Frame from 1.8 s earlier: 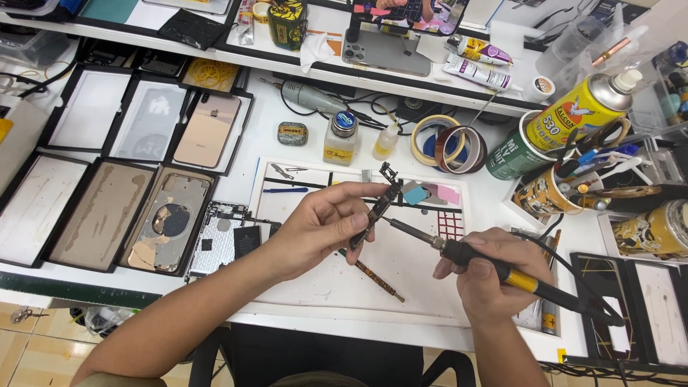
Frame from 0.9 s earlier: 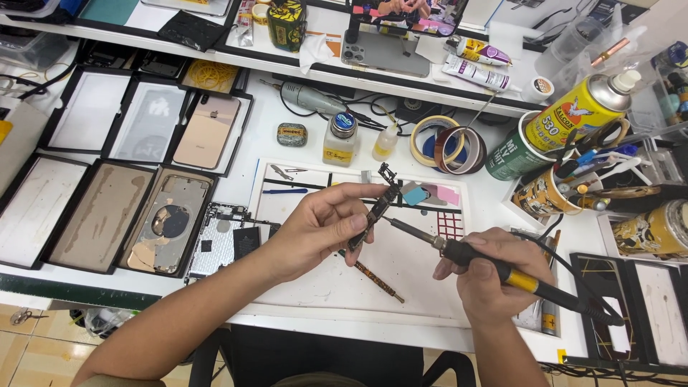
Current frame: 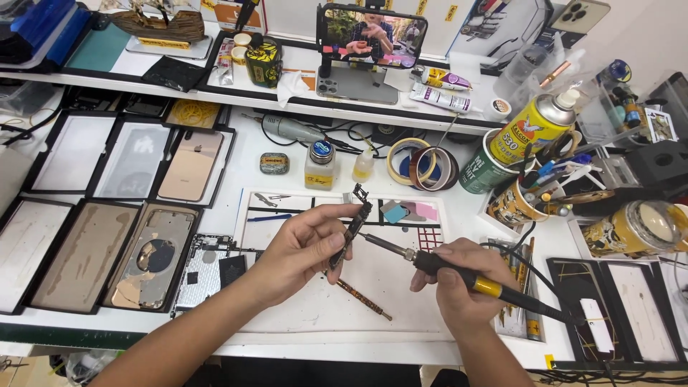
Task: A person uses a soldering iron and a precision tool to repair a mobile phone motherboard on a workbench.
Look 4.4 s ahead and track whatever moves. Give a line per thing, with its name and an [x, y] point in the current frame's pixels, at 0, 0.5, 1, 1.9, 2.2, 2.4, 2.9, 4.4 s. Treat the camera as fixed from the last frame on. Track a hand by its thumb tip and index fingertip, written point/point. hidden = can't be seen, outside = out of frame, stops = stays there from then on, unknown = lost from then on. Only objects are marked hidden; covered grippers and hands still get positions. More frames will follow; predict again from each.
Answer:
black and yellow soldering iron: [464, 277] [465, 276] [464, 275] [463, 277] [462, 276] [460, 276] [461, 276] outside
left hand: [342, 241]/[360, 210] [340, 241]/[359, 209] [339, 240]/[358, 210] [339, 240]/[358, 209] [339, 240]/[358, 209] [340, 239]/[358, 208] [339, 238]/[357, 208] [336, 229]/[350, 193]
right hand: [445, 272]/[442, 254] [445, 270]/[445, 254] [444, 269]/[442, 252] [443, 271]/[439, 253] [441, 271]/[440, 253] [443, 271]/[440, 252] [443, 270]/[437, 251] [671, 152]/[687, 152]

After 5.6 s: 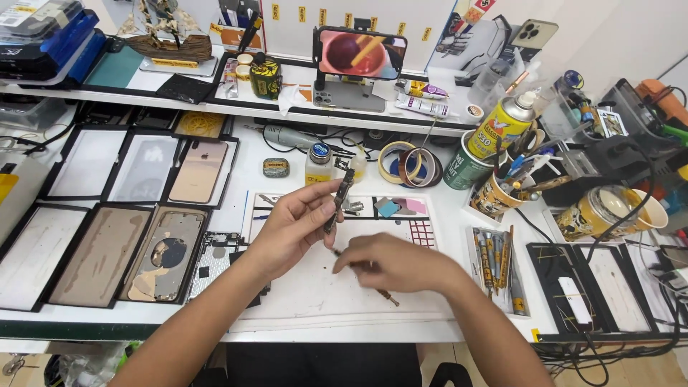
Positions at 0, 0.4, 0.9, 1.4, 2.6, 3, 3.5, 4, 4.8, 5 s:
narrow black phone motherboard: [340, 199] [346, 211] [353, 225] [350, 222] [348, 215] stops
orange patterned precision knife: [371, 281] [440, 241] [439, 259] [432, 267] [429, 268] [427, 267] [423, 278] [415, 281] [418, 289] [416, 289]
left hand: [331, 205]/[346, 186] [335, 220]/[350, 194] [342, 236]/[361, 209] [342, 235]/[356, 206] [346, 231]/[344, 205] [347, 230]/[347, 203] [348, 228]/[349, 204] [350, 230]/[349, 207] stops
right hand: [360, 271]/[335, 269] [409, 225]/[431, 206] [405, 243]/[397, 237] [390, 248]/[382, 237] [381, 242]/[377, 233] [378, 241]/[375, 233] [377, 244]/[371, 234] [372, 246]/[371, 237] [368, 249]/[362, 237] [366, 253]/[362, 235]

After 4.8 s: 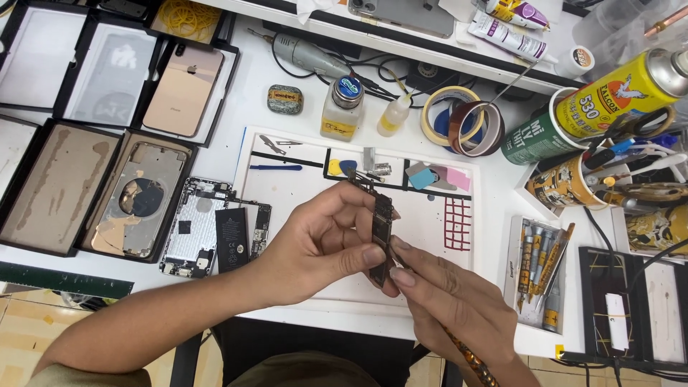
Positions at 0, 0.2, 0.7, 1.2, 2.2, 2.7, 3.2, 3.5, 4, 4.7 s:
narrow black phone motherboard: [381, 232] [380, 232] [381, 237] [382, 238] [381, 221] [377, 220] [379, 220] [379, 223] [375, 221] [355, 209]
orange patterned precision knife: [460, 346] [459, 345] [474, 324] [475, 325] [469, 317] [479, 298] [472, 308] [476, 304] [478, 319] [526, 289]
left hand: [378, 255]/[381, 218] [378, 255]/[381, 218] [376, 260]/[380, 223] [376, 260]/[379, 224] [376, 245]/[377, 209] [371, 246]/[371, 211] [376, 243]/[375, 209] [376, 243]/[380, 211] [367, 232]/[411, 208] [355, 190]/[390, 203]
right hand: [399, 276]/[396, 268] [395, 280]/[397, 267] [423, 285]/[414, 267] [423, 287]/[415, 269] [411, 262]/[402, 243] [412, 255]/[405, 244] [409, 262]/[400, 243] [414, 264]/[415, 245] [401, 283]/[399, 262] [480, 250]/[466, 222]

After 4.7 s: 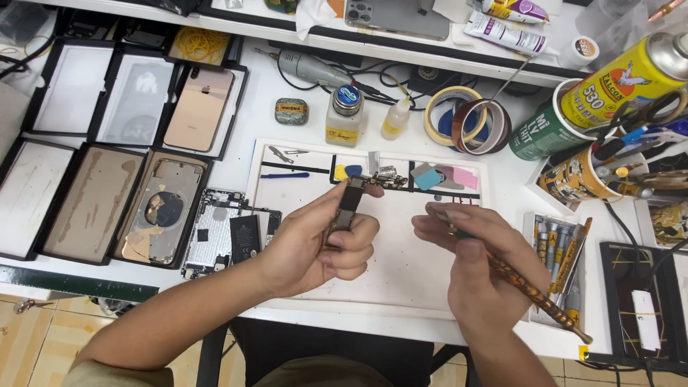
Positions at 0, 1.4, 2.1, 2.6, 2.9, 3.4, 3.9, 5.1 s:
narrow black phone motherboard: [347, 207] [373, 232] [371, 231] stops
orange patterned precision knife: [514, 278] [472, 287] [470, 286] [470, 285] stops
left hand: [347, 190]/[379, 201] [370, 251]/[386, 217] [369, 247]/[384, 219] [371, 246]/[386, 218] [370, 247]/[385, 216] [369, 244]/[386, 220] [369, 245]/[387, 218] [367, 242]/[380, 205]
right hand: [467, 241]/[455, 216] [415, 253]/[414, 239] [418, 251]/[414, 239] [421, 253]/[415, 239] [418, 253]/[414, 241] [414, 248]/[413, 236] [413, 245]/[412, 232] [417, 246]/[416, 230]

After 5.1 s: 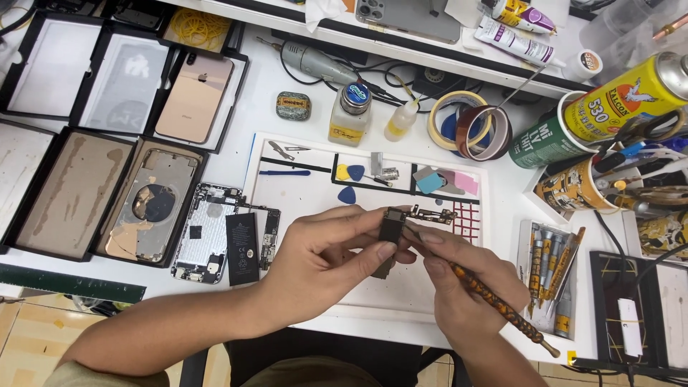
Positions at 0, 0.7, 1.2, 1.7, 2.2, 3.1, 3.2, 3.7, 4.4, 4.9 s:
narrow black phone motherboard: [389, 235] [392, 236] [393, 232] [393, 233] [395, 236] [396, 236] [396, 236] [396, 238] [397, 241] [384, 205]
orange patterned precision knife: [485, 293] [483, 298] [489, 284] [493, 286] [495, 290] [498, 287] [500, 287] [501, 282] [498, 262] [473, 210]
left hand: [387, 251]/[402, 212] [388, 256]/[400, 221] [390, 252]/[407, 219] [391, 250]/[408, 219] [393, 254]/[409, 212] [393, 253]/[411, 217] [394, 253]/[412, 218] [394, 253]/[412, 225] [397, 256]/[414, 218] [384, 216]/[381, 189]
right hand: [433, 255]/[432, 238] [429, 256]/[428, 242] [428, 247]/[426, 232] [429, 250]/[429, 233] [430, 262]/[429, 242] [432, 255]/[430, 241] [429, 256]/[430, 240] [430, 262]/[429, 242] [449, 258]/[435, 236] [428, 198]/[396, 188]

